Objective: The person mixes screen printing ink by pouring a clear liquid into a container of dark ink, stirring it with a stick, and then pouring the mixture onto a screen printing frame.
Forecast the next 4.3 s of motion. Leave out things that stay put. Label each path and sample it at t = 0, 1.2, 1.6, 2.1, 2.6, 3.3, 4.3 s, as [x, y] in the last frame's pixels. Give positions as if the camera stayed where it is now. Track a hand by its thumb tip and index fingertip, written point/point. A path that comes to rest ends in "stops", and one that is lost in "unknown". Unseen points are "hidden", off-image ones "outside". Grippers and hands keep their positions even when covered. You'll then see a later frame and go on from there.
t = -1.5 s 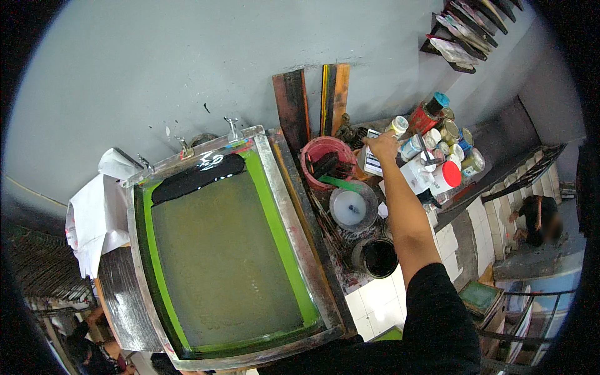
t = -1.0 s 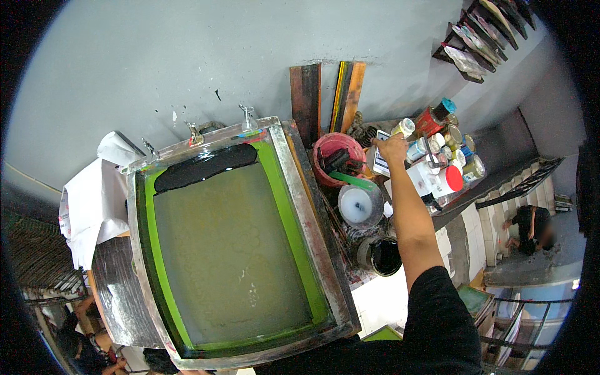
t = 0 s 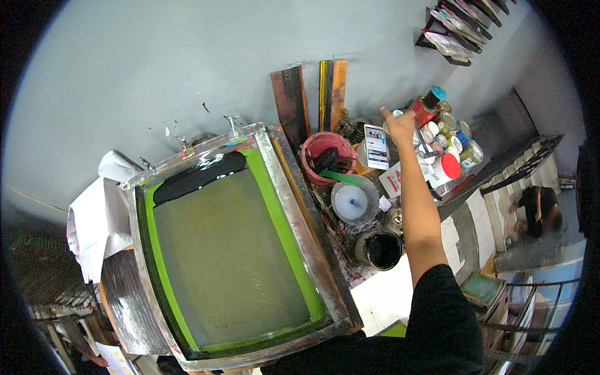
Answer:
green mesh screen printing frame: [232, 253] [206, 246] [225, 243] [237, 247] [228, 245] [232, 258] [215, 271]
small dark rag: hidden [405, 236] [418, 244] [274, 264] stops
plastic solvent jug with red label: [397, 176] [397, 176] [397, 176] [397, 176] [404, 169] [352, 335] [339, 280]
left hand: [199, 360]/[177, 353] [181, 354]/[168, 345] [196, 354]/[182, 343] [207, 351]/[187, 339] [199, 356]/[185, 345] [222, 357]/[192, 334] [226, 354]/[186, 332]
right hand: [382, 110]/[410, 114] [405, 236]/[407, 231] [413, 248]/[417, 234] [292, 253]/[291, 239] [414, 173]/[430, 156] [349, 319]/[362, 285] [309, 257]/[327, 235]

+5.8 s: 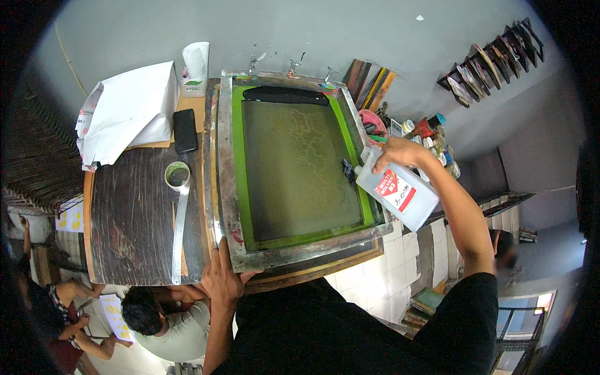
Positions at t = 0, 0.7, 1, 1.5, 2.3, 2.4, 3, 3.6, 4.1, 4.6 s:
green mesh screen printing frame: [300, 167] [296, 168] [299, 169] [280, 170] [285, 166] [290, 166] [302, 166] [296, 164] stops
small dark rag: [348, 171] [348, 171] [348, 171] [348, 171] [348, 171] [348, 171] [315, 174] [283, 169] [292, 172] [265, 218]
plastic solvent jug with red label: [397, 190] [392, 198] [409, 201] [450, 167] [411, 159] stops
left hand: [263, 270]/[219, 238] [261, 272]/[217, 239] [252, 270]/[213, 246] [226, 272]/[198, 257] [243, 277]/[242, 267] [245, 275]/[244, 264] [266, 275]/[269, 268] [271, 275]/[274, 262] stops
right hand: [377, 170]/[387, 165] [380, 179]/[387, 171] [419, 186]/[418, 169] [459, 161]/[467, 163] [405, 165]/[410, 158] [371, 175]/[370, 166] [328, 191]/[318, 189] [298, 180]/[294, 181] [301, 173]/[294, 177] [281, 203]/[275, 204]

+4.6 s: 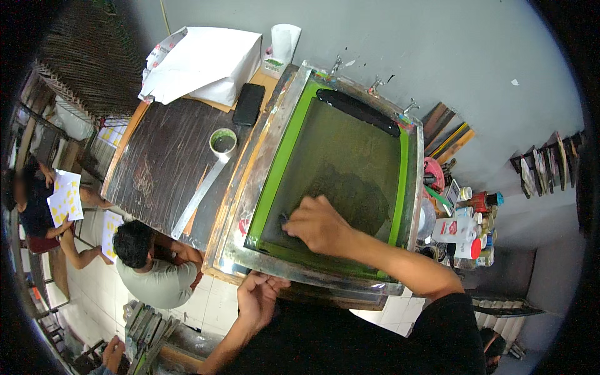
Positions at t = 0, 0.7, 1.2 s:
small dark rag: [285, 221] [323, 127] [312, 135]
right hand: [308, 214]/[303, 212] [325, 129]/[327, 129] [319, 130]/[321, 130]

